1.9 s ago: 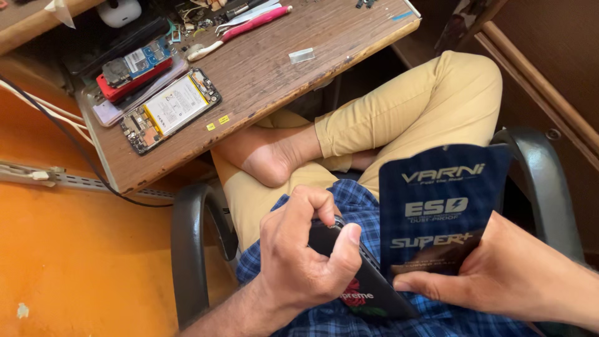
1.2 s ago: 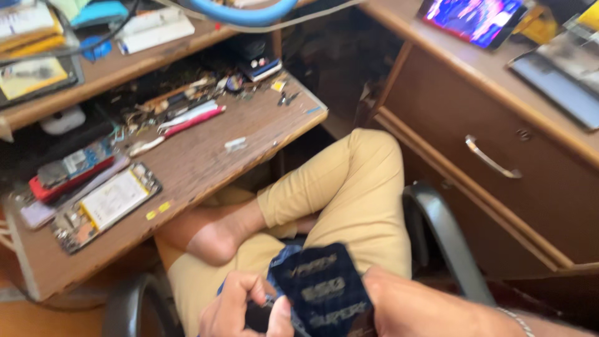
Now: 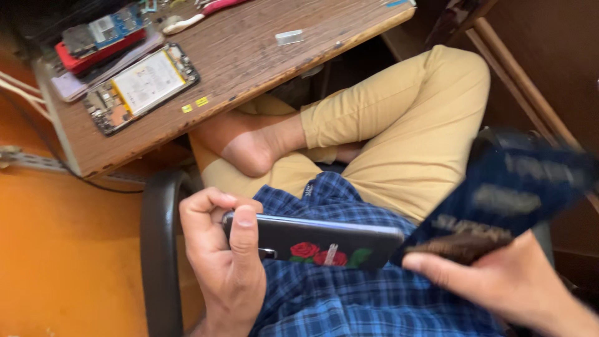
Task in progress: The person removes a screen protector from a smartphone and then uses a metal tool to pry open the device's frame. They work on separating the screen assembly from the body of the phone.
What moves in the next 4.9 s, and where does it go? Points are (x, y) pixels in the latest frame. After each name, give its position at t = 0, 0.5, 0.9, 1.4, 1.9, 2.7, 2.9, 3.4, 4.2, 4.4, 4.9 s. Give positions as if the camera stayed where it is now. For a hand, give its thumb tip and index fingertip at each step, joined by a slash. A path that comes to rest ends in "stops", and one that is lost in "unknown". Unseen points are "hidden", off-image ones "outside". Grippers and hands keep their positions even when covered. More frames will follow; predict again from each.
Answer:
black smartphone with rose print: (315, 243) (347, 249) (346, 251) (355, 257) (355, 259) (354, 259) (357, 259) (352, 243) (348, 245) (352, 245) (355, 253)
black Varni screen protector sheet: (496, 201) (497, 174) (491, 183) (485, 149) (458, 163) (441, 191) (436, 206) (462, 180) (292, 192) (294, 180) (339, 129)
left hand: (246, 215)/(232, 204) (327, 244)/(316, 224) (333, 261)/(348, 228) (342, 263)/(339, 241) (346, 259)/(341, 240) (341, 245)/(332, 235) (342, 250)/(334, 239) (335, 251)/(322, 226) (339, 222)/(313, 197) (339, 234)/(316, 195) (352, 230)/(335, 199)
right hand: (415, 266)/(425, 246) (423, 234)/(416, 211) (418, 233)/(410, 213) (421, 223)/(430, 208) (419, 232)/(419, 211) (405, 257)/(409, 201) (408, 268)/(413, 211) (427, 244)/(423, 214) (380, 230)/(401, 198) (386, 226)/(391, 201) (385, 212)/(376, 187)

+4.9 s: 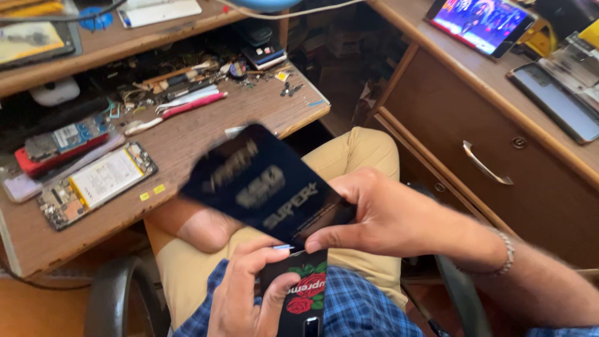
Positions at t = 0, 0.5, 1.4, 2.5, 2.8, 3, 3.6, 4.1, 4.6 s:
black smartphone with rose print: (299, 298) (297, 294) (285, 291) (301, 278) (300, 285) (296, 283) (272, 297) (271, 289) (277, 293)
black Varni screen protector sheet: (270, 192) (264, 210) (371, 174) (339, 175) (313, 211) (317, 226) (320, 165) (294, 163) (295, 186)
left hand: (295, 277)/(278, 251) (293, 272)/(279, 253) (297, 283)/(276, 259) (318, 261)/(290, 265) (318, 269)/(283, 276) (317, 265)/(283, 269) (277, 247)/(242, 251) (273, 237)/(235, 251) (271, 245)/(241, 252)
right hand: (311, 252)/(304, 234) (315, 256)/(323, 239) (331, 253)/(330, 234) (321, 261)/(309, 235) (320, 269)/(301, 237) (320, 271)/(299, 238) (291, 255)/(280, 233) (298, 254)/(282, 238) (312, 273)/(300, 255)

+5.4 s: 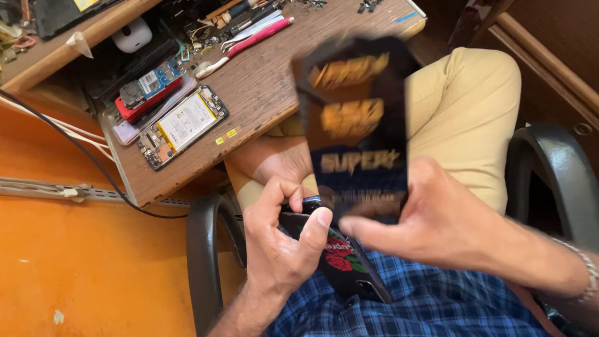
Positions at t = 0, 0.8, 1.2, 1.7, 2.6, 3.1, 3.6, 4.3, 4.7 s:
black smartphone with rose print: (339, 255) (335, 252) (339, 251) (335, 250) (330, 247) (327, 245) (325, 246) (316, 242) (315, 242)
black Varni screen protector sheet: (356, 131) (399, 135) (390, 106) (382, 155) (397, 178) (419, 168) (418, 184) (435, 232) (480, 271)
left hand: (327, 210)/(299, 209) (322, 213)/(298, 209) (325, 218)/(301, 209) (317, 219)/(296, 210) (310, 224)/(293, 204) (299, 223)/(288, 202) (293, 227)/(282, 205) (297, 244)/(283, 216) (297, 254)/(273, 225)
right hand: (345, 230)/(341, 218) (359, 230)/(358, 206) (360, 218)/(362, 200) (362, 246)/(359, 221) (376, 258)/(368, 214) (386, 258)/(386, 227) (380, 269)/(379, 244) (383, 288)/(384, 275) (408, 279)/(409, 267)

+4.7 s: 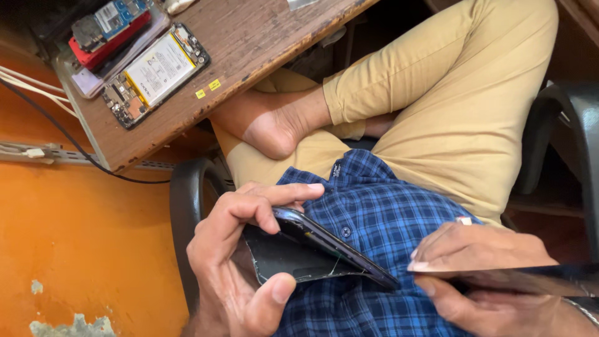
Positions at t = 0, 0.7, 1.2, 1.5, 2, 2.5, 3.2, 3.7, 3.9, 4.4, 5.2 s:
black smartphone with rose print: (318, 251) (303, 256) (311, 249) (307, 251) (305, 235) (304, 239) (293, 250) (298, 256) (302, 257) stops
black Varni screen protector sheet: (510, 281) (429, 307) (471, 221) (412, 260) (418, 254) (386, 179) (413, 170) (475, 190) (494, 193) (462, 231) (481, 237)
left hand: (297, 273)/(266, 225) (299, 274)/(273, 227) (288, 263)/(271, 214) (288, 253)/(276, 220) (282, 227)/(280, 216) (272, 209)/(260, 197) (300, 224)/(251, 205) (298, 249)/(256, 220) (300, 253)/(260, 223) (309, 262)/(272, 226) (314, 263)/(276, 226)
right hand: (421, 283)/(424, 271) (381, 284)/(368, 262) (385, 282)/(385, 265) (379, 270)/(381, 260) (382, 270)/(377, 243) (361, 277)/(352, 237) (361, 268)/(358, 230) (384, 271)/(391, 250) (388, 267)/(395, 248) (379, 289)/(379, 279) (390, 289)/(389, 273)

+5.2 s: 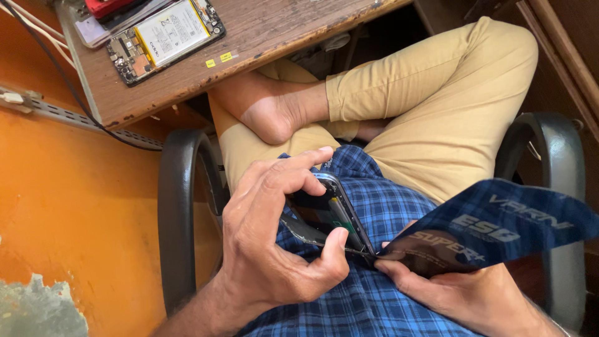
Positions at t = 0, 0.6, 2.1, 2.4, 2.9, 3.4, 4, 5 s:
black smartphone with rose print: (332, 220) (329, 216) (349, 235) (357, 230) (356, 198) (338, 181) (330, 189) (365, 204)
black Varni screen protector sheet: (482, 229) (465, 242) (478, 149) (448, 133) (499, 110) (519, 149) (527, 144) outside
left hand: (336, 229)/(312, 183) (330, 225)/(306, 178) (322, 244)/(332, 200) (364, 266)/(360, 176) (374, 240)/(349, 151) (362, 221)/(311, 123) (373, 216)/(294, 131) (383, 238)/(329, 148)
right hand: (389, 274)/(389, 258) (398, 286)/(395, 263) (406, 216)/(405, 179) (396, 197)/(392, 160) (444, 161)/(415, 138) (396, 206)/(399, 181) (391, 197)/(398, 179) (469, 199)/(475, 179)

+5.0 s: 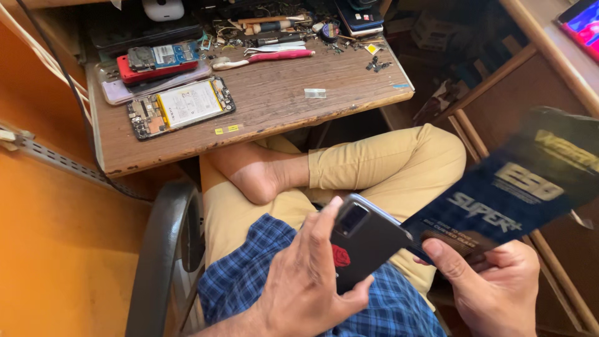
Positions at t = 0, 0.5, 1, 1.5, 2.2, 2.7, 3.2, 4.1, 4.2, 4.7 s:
black smartphone with rose print: (356, 248) (366, 258) (361, 257) (363, 252) (365, 255) (369, 256) (371, 257) (369, 251) (372, 255) (378, 257)
black Varni screen protector sheet: (515, 192) (497, 180) (492, 185) (454, 175) (486, 174) (478, 202) (466, 167) (474, 154) (465, 162) (428, 192)
left hand: (367, 281)/(331, 199) (368, 290)/(345, 210) (375, 288)/(345, 204) (398, 270)/(350, 200) (399, 270)/(347, 212) (402, 276)/(353, 214) (406, 276)/(354, 214) (398, 272)/(352, 197) (399, 273)/(355, 198) (407, 282)/(351, 194)
right hand: (432, 248)/(435, 233) (436, 254)/(438, 226) (420, 248)/(421, 232) (396, 247)/(398, 229) (407, 243)/(411, 224) (388, 233)/(399, 209) (389, 227)/(393, 213) (399, 233)/(404, 214) (396, 236)/(399, 215) (382, 230)/(385, 207)

